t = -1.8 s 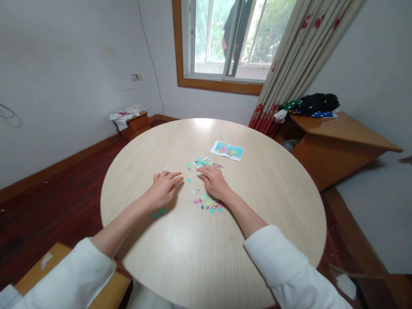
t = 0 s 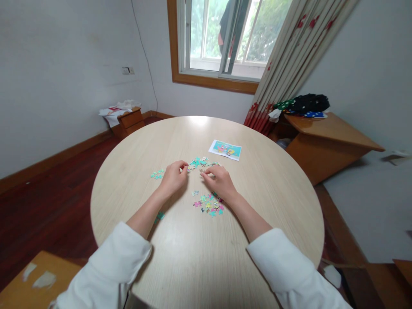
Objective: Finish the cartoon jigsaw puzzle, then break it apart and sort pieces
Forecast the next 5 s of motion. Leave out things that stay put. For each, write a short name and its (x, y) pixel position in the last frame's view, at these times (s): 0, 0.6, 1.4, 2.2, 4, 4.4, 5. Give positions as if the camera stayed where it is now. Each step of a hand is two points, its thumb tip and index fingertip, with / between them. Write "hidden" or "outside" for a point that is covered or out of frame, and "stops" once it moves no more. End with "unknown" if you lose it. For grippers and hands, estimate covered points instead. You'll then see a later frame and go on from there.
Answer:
whitish puzzle piece: hidden hidden hidden (196, 179) (198, 180) (187, 183) (170, 189)
left hand: (186, 168)/(190, 168) (184, 168)/(188, 167) (199, 193)/(206, 195) (193, 176)/(198, 178) (194, 181)/(200, 182) unknown
right hand: (203, 173)/(202, 177) (200, 184)/(201, 187) (215, 175)/(215, 171) (209, 184)/(208, 184) (206, 177)/(210, 181) (212, 170)/(214, 177) (211, 172)/(214, 178)

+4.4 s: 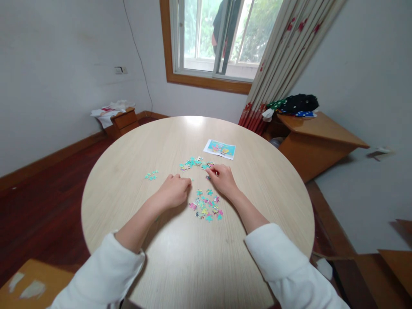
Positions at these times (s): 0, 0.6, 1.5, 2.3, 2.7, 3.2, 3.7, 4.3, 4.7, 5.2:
whitish puzzle piece: (182, 184) (164, 190) (177, 184) (153, 185) (135, 176) (136, 184) (142, 211) hidden hidden hidden
small bunch of teal puzzle pieces: (151, 175) (151, 175) (151, 175) (151, 175) (151, 175) (151, 175) (151, 175) (151, 175) (151, 175) (156, 166)

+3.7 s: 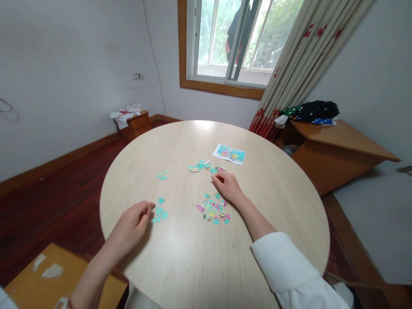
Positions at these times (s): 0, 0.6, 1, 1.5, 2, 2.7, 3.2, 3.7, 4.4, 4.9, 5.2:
whitish puzzle piece: (153, 208) hidden hidden hidden hidden hidden (156, 191) stops
pink puzzle piece: hidden hidden hidden hidden hidden hidden hidden hidden (236, 174) (234, 177) (228, 194)
small bunch of teal puzzle pieces: (162, 176) (162, 176) (162, 176) (167, 167) (171, 160) stops
pile of colorful puzzle pieces: (206, 167) (206, 167) (206, 167) (206, 167) (206, 167) (206, 167) (209, 167) (220, 168) (230, 168) stops
left hand: (146, 212)/(147, 219) (164, 217)/(164, 198) (167, 197)/(163, 183) unknown
right hand: (213, 177)/(215, 184) (213, 176)/(216, 184) (213, 177)/(215, 184) (213, 177)/(215, 184) (213, 177)/(215, 184) (218, 173)/(216, 176) (227, 170)/(224, 162) (234, 166)/(230, 159) (236, 175)/(237, 174) (233, 178)/(235, 178) (226, 195)/(228, 193)

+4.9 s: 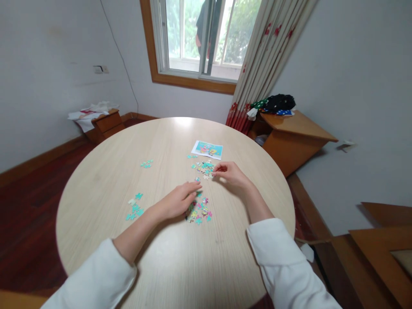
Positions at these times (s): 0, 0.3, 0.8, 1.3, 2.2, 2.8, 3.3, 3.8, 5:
blue and pink puzzle piece: (198, 179) (198, 179) (198, 179) (192, 192) hidden hidden hidden hidden hidden
dark patterned puzzle piece: hidden hidden hidden hidden (204, 173) (196, 179) hidden hidden hidden
pink puzzle piece: (213, 173) (208, 192) (206, 195) stops
left hand: (196, 194)/(205, 191) (202, 214)/(208, 203) (185, 186)/(191, 187) (184, 192)/(193, 190) (191, 201)/(199, 191) (186, 199)/(197, 197) (185, 196)/(195, 191) (192, 199)/(198, 191) (190, 197)/(195, 189)
right hand: (212, 175)/(214, 174) (206, 193)/(208, 190) (198, 182)/(199, 182) (196, 178)/(194, 179) (204, 172)/(204, 168) (197, 175)/(197, 181) (195, 181)/(197, 182) (201, 171)/(197, 166) (202, 176)/(202, 173)

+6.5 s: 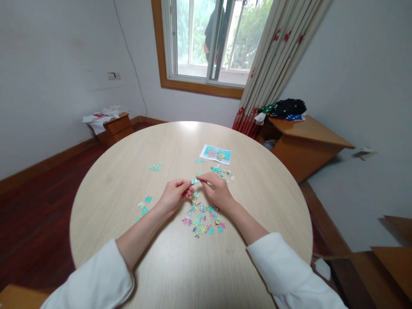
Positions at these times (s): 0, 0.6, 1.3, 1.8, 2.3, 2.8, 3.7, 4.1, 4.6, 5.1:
teal puzzle piece: (194, 181) (195, 182) (195, 182) (195, 181) (195, 182) (176, 168) (140, 167) (147, 170) (149, 171) (149, 175)
left hand: (195, 181)/(192, 188) (195, 181)/(194, 188) (192, 181)/(191, 183) (194, 183)/(191, 183) (191, 184)/(191, 185) (173, 171)/(174, 172) (140, 170)/(135, 168) (148, 171)/(143, 168) (150, 171)/(145, 169) (151, 173)/(148, 173)

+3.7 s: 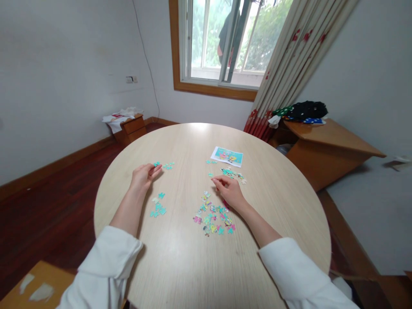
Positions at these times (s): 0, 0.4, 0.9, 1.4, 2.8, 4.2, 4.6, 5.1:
teal puzzle piece: (157, 164) (163, 167) (166, 169) (165, 172) (169, 170) (169, 170) (169, 170) hidden
teal puzzle piece: (210, 174) (210, 174) (210, 174) (210, 174) (210, 174) (206, 177) (187, 172) (164, 166)
left hand: (155, 167)/(150, 165) (162, 168)/(158, 166) (164, 169)/(159, 167) (164, 171)/(162, 170) (163, 171)/(162, 171) (200, 184)/(202, 184) (196, 184)/(197, 180) (178, 173)/(175, 175)
right hand: (214, 180)/(211, 183) (213, 180)/(211, 184) (213, 181)/(211, 185) (213, 182)/(211, 186) (213, 183)/(211, 186) (212, 182)/(208, 178) (221, 178)/(214, 174) (228, 177)/(221, 172)

